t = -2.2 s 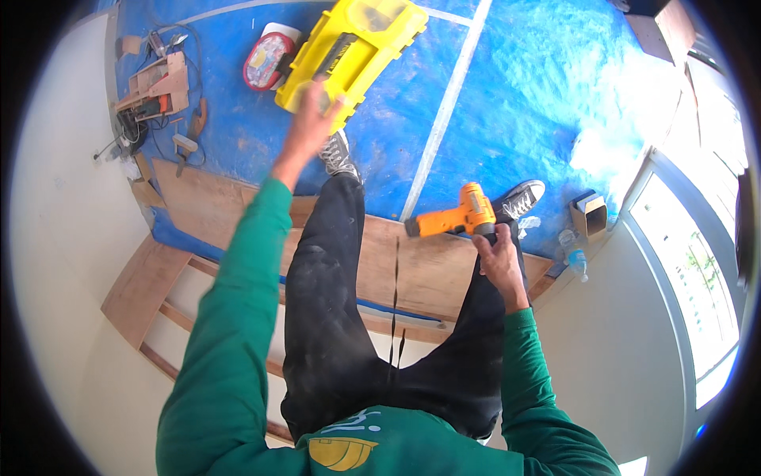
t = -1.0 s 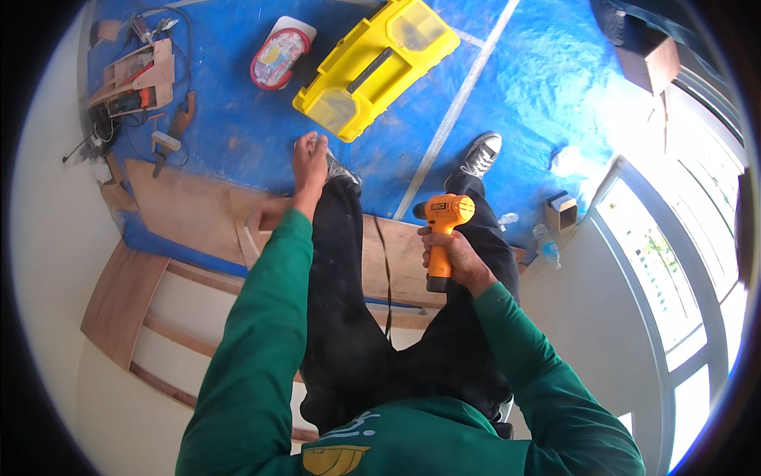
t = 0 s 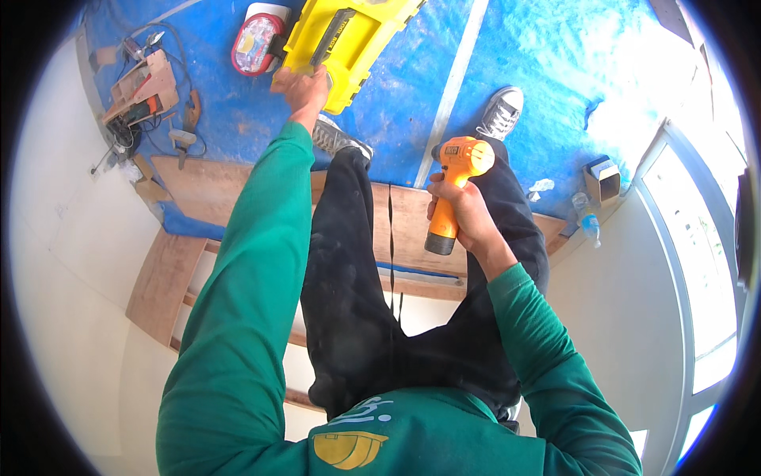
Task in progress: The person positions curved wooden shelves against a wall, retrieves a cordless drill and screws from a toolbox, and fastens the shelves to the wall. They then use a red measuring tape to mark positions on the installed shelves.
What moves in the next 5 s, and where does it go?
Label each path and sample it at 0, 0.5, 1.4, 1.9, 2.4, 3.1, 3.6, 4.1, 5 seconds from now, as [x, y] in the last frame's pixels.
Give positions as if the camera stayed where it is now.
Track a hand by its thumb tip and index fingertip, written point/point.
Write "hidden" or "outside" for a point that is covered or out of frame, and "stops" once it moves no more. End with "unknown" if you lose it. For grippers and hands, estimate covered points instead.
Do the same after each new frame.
orange cordless drill: [458, 176] [452, 178] [452, 174] [450, 174] [454, 174] [458, 171] [464, 170] [538, 349] hidden
yellow plastic toolbox: [345, 38] [337, 44] [335, 49] [335, 50] [331, 49] [332, 45] stops
left hand: [324, 68]/[287, 68] [307, 99]/[312, 92] [303, 78]/[305, 73] [277, 102]/[279, 99] [306, 67]/[306, 67] [313, 64]/[306, 77] [310, 85]/[310, 89] [330, 206]/[318, 153] unknown
right hand: [433, 188]/[434, 181] [429, 189]/[431, 182] [427, 189]/[428, 181] [426, 190]/[427, 184] [430, 189]/[430, 179] [435, 188]/[435, 180] [441, 187]/[439, 175] [476, 392]/[473, 322] unknown

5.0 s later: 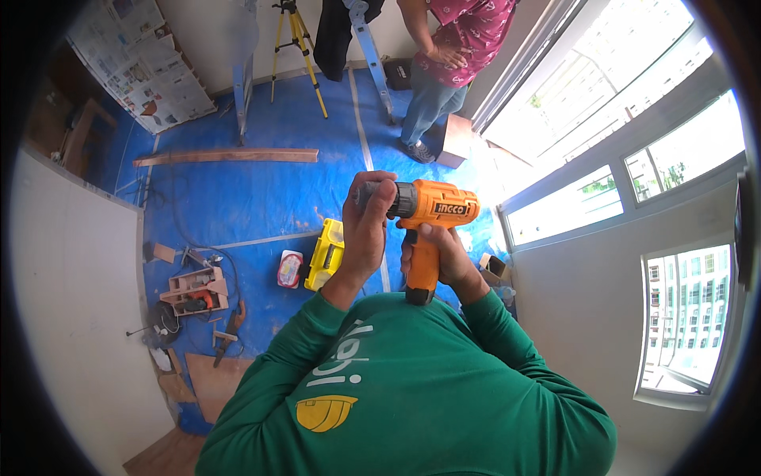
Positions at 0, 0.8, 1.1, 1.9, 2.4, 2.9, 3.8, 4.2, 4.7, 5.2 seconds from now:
orange cordless drill: [430, 212] [434, 260] [478, 277] [576, 285] [568, 269] [579, 247] [580, 256] [601, 263] [598, 263] [604, 258]
left hand: [378, 183]/[389, 181] [428, 204]/[434, 220] [499, 216]/[497, 227] [600, 244]/[599, 246] [603, 221]/[594, 234] [597, 210]/[588, 227] [614, 190]/[611, 217] [622, 185]/[627, 196] [617, 218]/[612, 229] [621, 234]/[613, 242]
right hand: [423, 225]/[403, 224] [415, 275]/[415, 255] [456, 277]/[460, 265] [560, 273]/[561, 271] [554, 248]/[556, 248] [568, 232]/[576, 230] [569, 237]/[576, 238] [584, 245]/[594, 244] [583, 245]/[588, 244] [581, 244]/[587, 243]

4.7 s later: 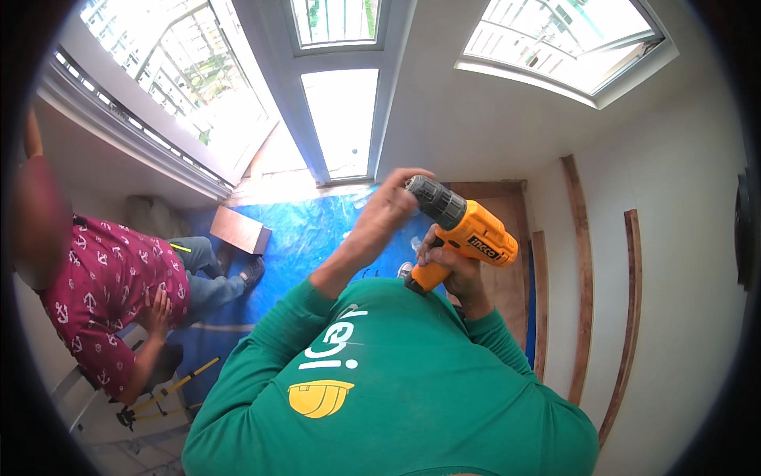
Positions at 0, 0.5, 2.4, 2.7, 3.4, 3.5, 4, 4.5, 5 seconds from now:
orange cordless drill: [466, 232] [467, 233] [455, 230] [454, 229] [453, 216] stops
small metal screwdriver bit: hidden hidden hidden hidden [388, 166] [388, 162] [390, 149] [389, 146] [386, 142]
left hand: [413, 182]/[422, 177] [447, 198]/[446, 192] [428, 191]/[433, 196] [429, 189]/[434, 194] [362, 143]/[379, 135] [364, 140]/[383, 132] [364, 126]/[383, 121] [413, 150]/[422, 164] [374, 126]/[399, 136]
right hand: [433, 253]/[431, 234] [429, 253]/[429, 235] [420, 243]/[423, 228] [420, 242]/[423, 229] [423, 233]/[423, 214] [421, 227]/[422, 207] [416, 218]/[416, 206] [416, 221]/[417, 211] [413, 223]/[411, 209]

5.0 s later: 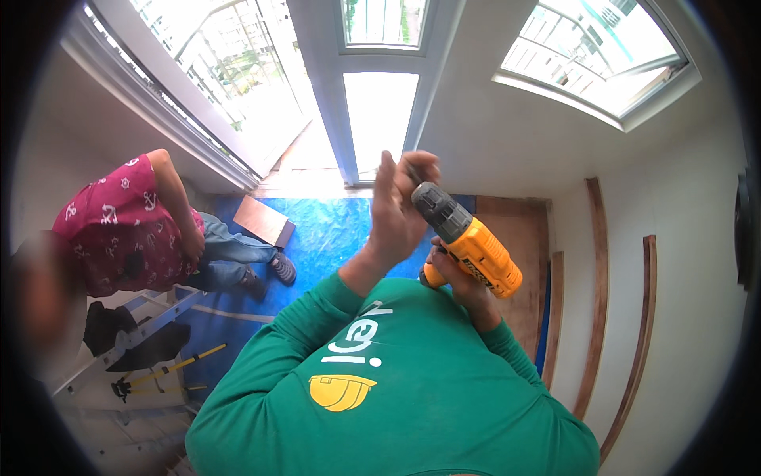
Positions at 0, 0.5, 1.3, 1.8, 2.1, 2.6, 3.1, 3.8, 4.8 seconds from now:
orange cordless drill: [473, 251] [473, 256] [473, 263] [467, 260] [467, 261] [470, 257] [512, 211] [514, 314] [500, 336]
small metal screwdriver bit: [414, 176] [411, 193] [407, 197] [404, 200] [406, 205] [391, 167] [361, 94] [386, 205] [402, 179]
left hand: [401, 157]/[429, 170] [377, 165]/[404, 168] [400, 180]/[439, 188] [389, 184]/[423, 183] [389, 182]/[423, 178] [398, 146]/[440, 166] [330, 64]/[388, 71] [342, 159]/[412, 175] [343, 148]/[401, 170]
right hand: [433, 258]/[434, 244] [437, 265]/[436, 248] [434, 268]/[438, 250] [436, 267]/[444, 248] [434, 270]/[440, 255] [434, 266]/[442, 254] [445, 238]/[471, 191] [453, 329]/[470, 291] [446, 362]/[462, 314]

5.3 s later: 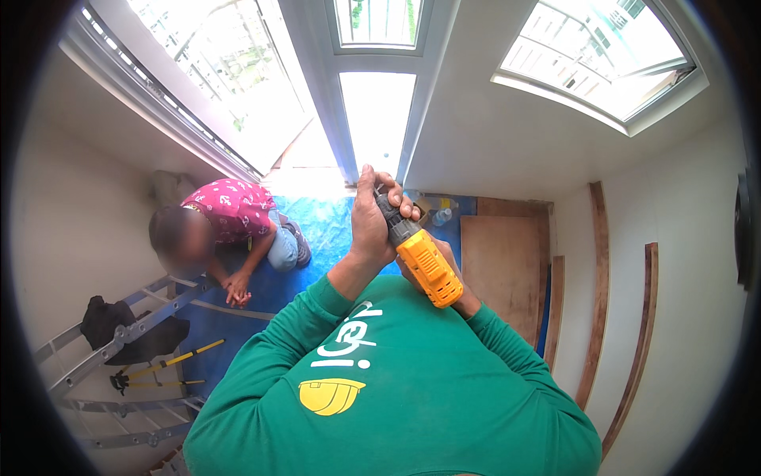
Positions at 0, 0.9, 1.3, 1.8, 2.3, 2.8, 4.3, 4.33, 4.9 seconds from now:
orange cordless drill: [423, 262] [423, 275] [430, 272] [442, 277] [439, 278] [471, 262] [487, 270] [485, 269] [456, 225]
small metal screwdriver bit: [376, 193] [382, 191] [381, 207] [380, 224] [379, 240] hidden [460, 254] [457, 255] hidden
small cardboard box of screws: [420, 212] [420, 212] [420, 212] [420, 212] [420, 212] [420, 212] [405, 271] [403, 276] [480, 417]
left hand: [365, 168]/[386, 183] [421, 204]/[409, 209] [424, 203]/[409, 206] [406, 225]/[396, 233] [401, 230]/[391, 237] [368, 288]/[371, 291] [402, 285]/[404, 287] [401, 292]/[404, 294] [493, 406]/[487, 404]
right hand: [397, 261]/[404, 245] [409, 264]/[414, 249] [428, 241]/[419, 250] [426, 272]/[423, 264] [433, 275]/[434, 267] [479, 265]/[477, 255] [489, 270]/[488, 264] [487, 270]/[486, 264] [466, 236]/[462, 231]

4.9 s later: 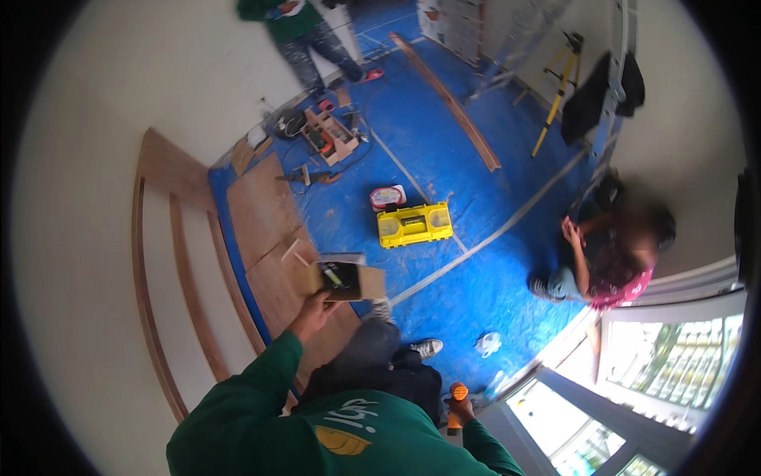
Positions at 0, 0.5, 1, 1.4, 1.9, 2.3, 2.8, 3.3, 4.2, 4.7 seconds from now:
orange cordless drill: [458, 401] [471, 366] [397, 308] [373, 239] [353, 182] [326, 149] [288, 162] [258, 177] [263, 175] [264, 172]
small cardboard box of screws: [342, 278] [254, 362] [255, 336] [246, 316] [206, 271] [210, 225] [234, 196] [264, 198] [236, 186] [236, 186]
left hand: [327, 291]/[333, 288] [267, 366]/[266, 361] [264, 346]/[263, 342] [257, 326]/[257, 322] [225, 277]/[226, 278] [218, 241]/[220, 239] [236, 210]/[238, 210] [267, 212]/[268, 213] [171, 191]/[172, 192] [184, 239]/[187, 242]
right hand: [444, 400]/[449, 401] [458, 381]/[464, 381] [387, 324]/[395, 322] [351, 278]/[357, 277] [348, 196]/[353, 195] [321, 162]/[324, 160] [281, 173]/[288, 172] [254, 178]/[261, 174] [258, 178]/[266, 175] [259, 175]/[268, 172]

